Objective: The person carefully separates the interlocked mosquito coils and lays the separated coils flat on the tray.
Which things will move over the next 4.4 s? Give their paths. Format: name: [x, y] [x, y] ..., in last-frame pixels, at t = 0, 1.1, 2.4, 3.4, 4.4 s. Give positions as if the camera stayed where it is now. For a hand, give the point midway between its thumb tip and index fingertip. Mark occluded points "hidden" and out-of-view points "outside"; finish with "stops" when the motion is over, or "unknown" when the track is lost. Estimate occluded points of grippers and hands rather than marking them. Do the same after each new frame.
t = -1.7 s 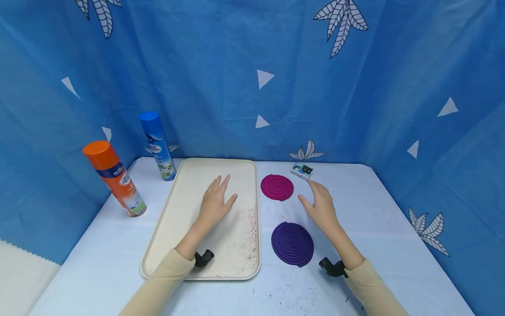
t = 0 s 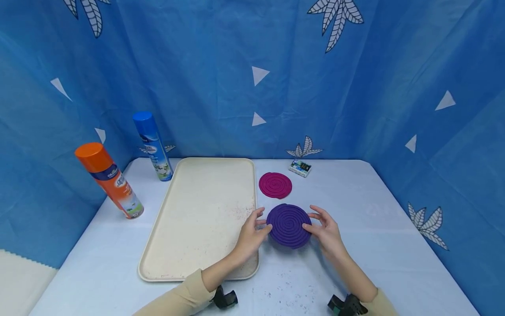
purple mosquito coil: [289, 226] [268, 180] [257, 177] [220, 159] [202, 180]
purple mosquito coil: [289, 226] [268, 180] [262, 179] [265, 174] [256, 182]
left hand: [267, 217] [261, 183] [239, 171] [202, 158] [185, 178]
right hand: [307, 217] [276, 174] [279, 170] [285, 169] [274, 176]

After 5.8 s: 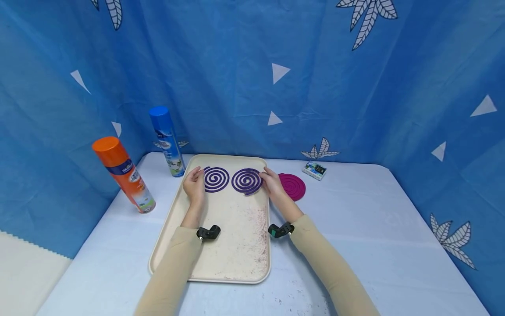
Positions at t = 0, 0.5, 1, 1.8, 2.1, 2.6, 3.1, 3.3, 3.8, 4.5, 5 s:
magenta mosquito coil: [290, 187] [290, 187] [291, 188] [294, 193] [294, 197] [295, 196] [278, 191] [281, 193] [284, 192] [279, 189] [282, 195]
magenta mosquito coil: [290, 187] [290, 187] [291, 188] [294, 193] [294, 197] [295, 196] [278, 191] [281, 193] [284, 192] [282, 188] [283, 195]
left hand: [199, 170] [223, 171] [278, 183] [280, 186] [281, 188] [275, 188] [258, 184] [266, 190] [276, 197] [273, 192] [275, 199]
right hand: [262, 170] [284, 171] [307, 179] [308, 187] [305, 191] [305, 182] [293, 186] [294, 186] [294, 186] [293, 181] [286, 190]

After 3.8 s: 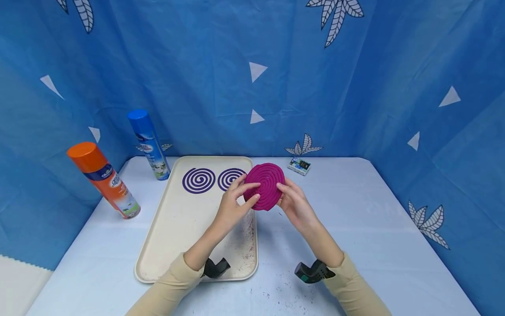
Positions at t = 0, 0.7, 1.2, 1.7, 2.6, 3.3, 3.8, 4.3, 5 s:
left hand: [259, 192] [256, 188] [258, 194] [256, 193] [241, 185] [240, 186] [243, 189] [244, 191] [239, 187]

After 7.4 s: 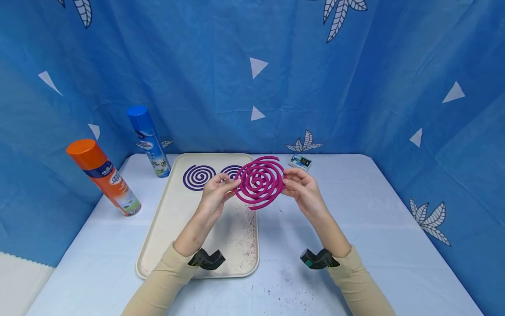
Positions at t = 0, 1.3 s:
magenta mosquito coil: [257, 183] [198, 204]
left hand: [233, 180] [179, 196]

